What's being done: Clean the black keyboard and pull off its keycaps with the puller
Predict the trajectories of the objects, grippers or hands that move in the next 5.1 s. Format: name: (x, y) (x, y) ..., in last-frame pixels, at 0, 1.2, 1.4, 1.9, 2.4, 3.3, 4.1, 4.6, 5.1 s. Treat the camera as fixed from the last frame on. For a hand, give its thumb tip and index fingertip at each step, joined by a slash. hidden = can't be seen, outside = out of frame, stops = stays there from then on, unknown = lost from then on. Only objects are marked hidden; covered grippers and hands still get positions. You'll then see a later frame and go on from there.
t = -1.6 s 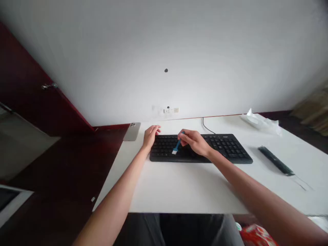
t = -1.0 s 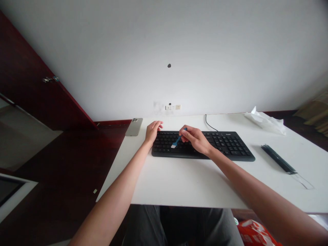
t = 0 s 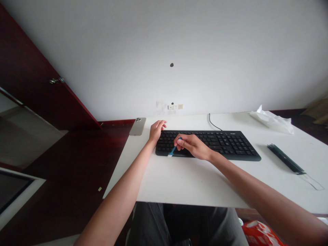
small blue cleaning brush: (174, 148) (165, 127) (168, 127) (162, 136) (164, 135) (175, 135) (177, 138) (181, 141) (176, 141)
left hand: (164, 121)/(167, 124) (154, 117)/(159, 120) (153, 118)/(158, 119) (152, 118)/(157, 119) (153, 118)/(157, 119) (155, 118)/(158, 119) stops
right hand: (178, 140)/(175, 146) (169, 120)/(166, 127) (166, 120)/(168, 126) (163, 128)/(164, 134) (166, 128)/(165, 133) (175, 131)/(172, 137) (180, 136)/(181, 142) (185, 139)/(185, 140) (181, 141)/(180, 142)

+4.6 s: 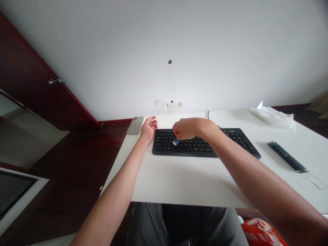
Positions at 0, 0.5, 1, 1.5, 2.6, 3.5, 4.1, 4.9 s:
small blue cleaning brush: (177, 140) (172, 140) (168, 140) (172, 132) (170, 141) (178, 135) (177, 135) (180, 138)
right hand: (181, 138)/(181, 139) (177, 140)/(177, 141) (176, 139)/(175, 141) (179, 133)/(175, 134) (173, 143)/(176, 146) (183, 133)/(183, 135) (187, 137)/(183, 138) (188, 141)/(187, 143)

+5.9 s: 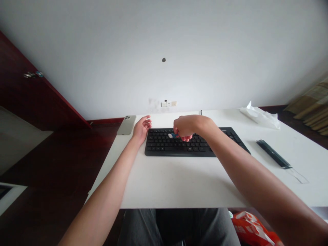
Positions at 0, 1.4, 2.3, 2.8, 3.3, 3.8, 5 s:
small blue cleaning brush: (174, 135) (166, 125) (157, 146) (163, 143) (168, 131) (168, 130) (168, 156)
right hand: (181, 138)/(180, 141) (172, 125)/(170, 128) (163, 141)/(157, 145) (166, 141)/(162, 144) (173, 131)/(169, 132) (170, 127)/(172, 131) (173, 152)/(166, 157)

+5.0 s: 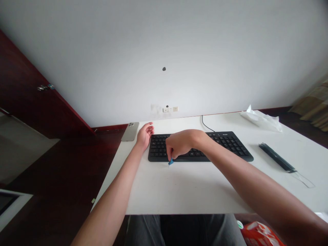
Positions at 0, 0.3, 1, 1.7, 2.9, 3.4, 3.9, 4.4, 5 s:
small blue cleaning brush: (171, 161) (172, 158) (178, 155) (187, 128) (194, 152) (195, 159) (182, 160) (189, 159) (178, 161)
right hand: (176, 157)/(169, 162) (176, 155)/(170, 159) (181, 153)/(177, 154) (187, 134)/(184, 132) (201, 153)/(192, 149) (203, 164)/(195, 157) (188, 165)/(180, 159) (193, 162)/(188, 159) (189, 166)/(180, 160)

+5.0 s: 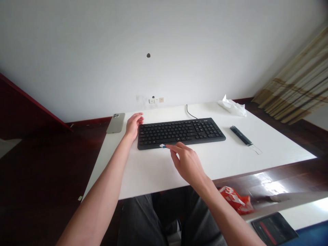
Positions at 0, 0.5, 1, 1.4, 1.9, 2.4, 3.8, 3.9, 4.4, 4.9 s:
small blue cleaning brush: (166, 146) (177, 144) (179, 143) (163, 149) (163, 145) (188, 132) (186, 130) (182, 132) (222, 115) (212, 119)
right hand: (176, 149)/(168, 145) (182, 147)/(175, 143) (185, 148)/(179, 145) (173, 153)/(166, 149) (168, 146)/(161, 146) (190, 126)/(189, 134) (186, 128)/(184, 137) (185, 129)/(181, 136) (218, 113)/(217, 120) (244, 138)/(249, 137)

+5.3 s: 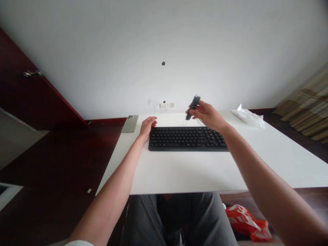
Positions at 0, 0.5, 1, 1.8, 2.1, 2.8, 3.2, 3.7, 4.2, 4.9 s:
black keycap puller with wire loop: (193, 107) (168, 118) (167, 119) (162, 117) (160, 114) (159, 116) (161, 116) (164, 116) (168, 114) (172, 112)
left hand: (155, 120)/(157, 119) (154, 118)/(156, 119) (154, 119)/(156, 119) (151, 116)/(152, 116) (149, 116)/(152, 117) (152, 118)/(154, 118) (150, 130)/(150, 126) (155, 130)/(155, 128) (156, 129)/(154, 130) (158, 131)/(155, 132)
right hand: (189, 112)/(189, 109) (165, 121)/(166, 119) (163, 121)/(165, 121) (157, 122)/(157, 122) (156, 121)/(157, 121) (155, 122)/(156, 124) (156, 123)/(156, 126) (157, 122)/(157, 125) (161, 120)/(162, 121) (169, 118)/(172, 120)

